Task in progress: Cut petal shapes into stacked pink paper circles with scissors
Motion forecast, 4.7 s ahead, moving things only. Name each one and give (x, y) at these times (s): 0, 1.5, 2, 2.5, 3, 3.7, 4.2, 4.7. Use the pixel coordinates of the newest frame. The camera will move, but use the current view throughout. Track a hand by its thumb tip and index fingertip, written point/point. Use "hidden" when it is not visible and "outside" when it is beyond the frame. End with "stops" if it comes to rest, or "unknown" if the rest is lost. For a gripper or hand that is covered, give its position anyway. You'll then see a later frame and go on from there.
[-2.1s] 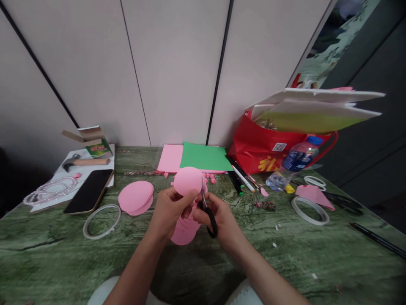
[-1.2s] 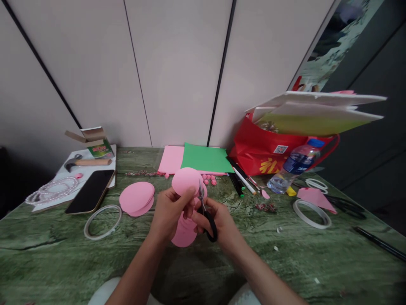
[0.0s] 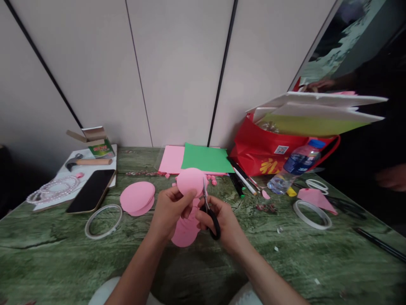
left hand: (197, 190)/(193, 201) (199, 193)/(195, 202) (197, 190)/(192, 200) (198, 189)/(196, 198) (201, 192)/(199, 198) (198, 190)/(195, 198) (196, 186)/(193, 193) (199, 192)/(196, 199)

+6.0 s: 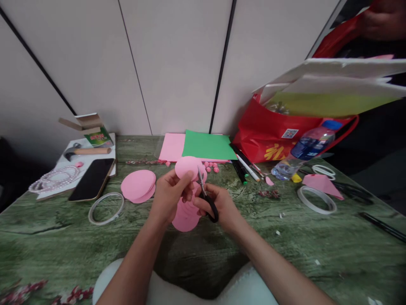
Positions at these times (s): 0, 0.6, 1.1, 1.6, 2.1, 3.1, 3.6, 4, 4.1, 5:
left hand: (194, 173)/(192, 181) (202, 179)/(200, 186) (198, 178)/(195, 187) (193, 174)/(190, 184) (200, 180)/(198, 187) (195, 176)/(193, 183) (194, 176)/(193, 185) (196, 179)/(192, 188) (196, 178)/(193, 187) (191, 173)/(189, 183)

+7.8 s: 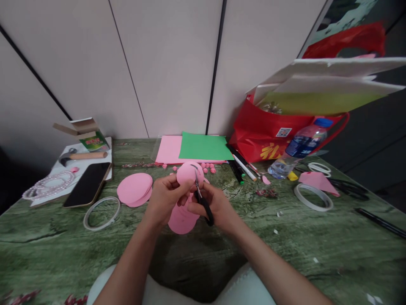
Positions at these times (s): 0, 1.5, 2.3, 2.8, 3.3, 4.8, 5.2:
black-handled scissors: (201, 199) (202, 198) (203, 196) (204, 195) (203, 196) (202, 196) (215, 184)
left hand: (194, 181)/(191, 188) (194, 179)/(192, 189) (192, 179)/(188, 188) (181, 170)/(181, 179) (194, 181)/(191, 190) (188, 176)/(182, 189) (185, 174)/(182, 187)
right hand: (185, 211)/(192, 194) (186, 209)/(194, 194) (188, 205)/(196, 196) (187, 203)/(195, 197) (187, 208)/(194, 192) (187, 202)/(196, 199) (200, 183)/(203, 185)

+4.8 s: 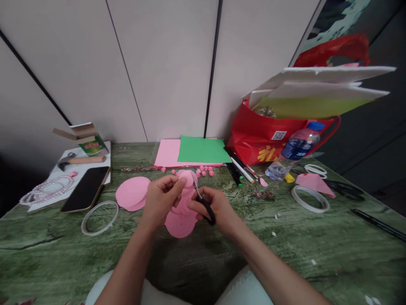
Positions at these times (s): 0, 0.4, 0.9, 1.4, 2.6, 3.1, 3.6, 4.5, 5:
black-handled scissors: (200, 199) (212, 188) (214, 183) (207, 190) (205, 192) (214, 190) (208, 193) (213, 187) (217, 185)
pink paper circle: (186, 179) (182, 176) (190, 188) (182, 204) (178, 213) stops
pink paper circle: (133, 191) (133, 191) (133, 191) (133, 191) (133, 191) (133, 191) (134, 192) (181, 173) (190, 177)
left hand: (186, 180)/(181, 193) (184, 178)/(180, 191) (194, 188)/(189, 200) (183, 189)/(181, 193) (171, 187)/(178, 178) (134, 196)/(131, 186) (137, 201)/(137, 194) (177, 183)/(173, 183) (190, 192)/(189, 192)
right hand: (185, 206)/(194, 202) (198, 186)/(201, 188) (198, 185)/(206, 180) (197, 196)/(200, 187) (205, 198)/(199, 191) (214, 196)/(214, 187) (195, 195)/(199, 188) (199, 184)/(201, 184) (200, 186)/(206, 184)

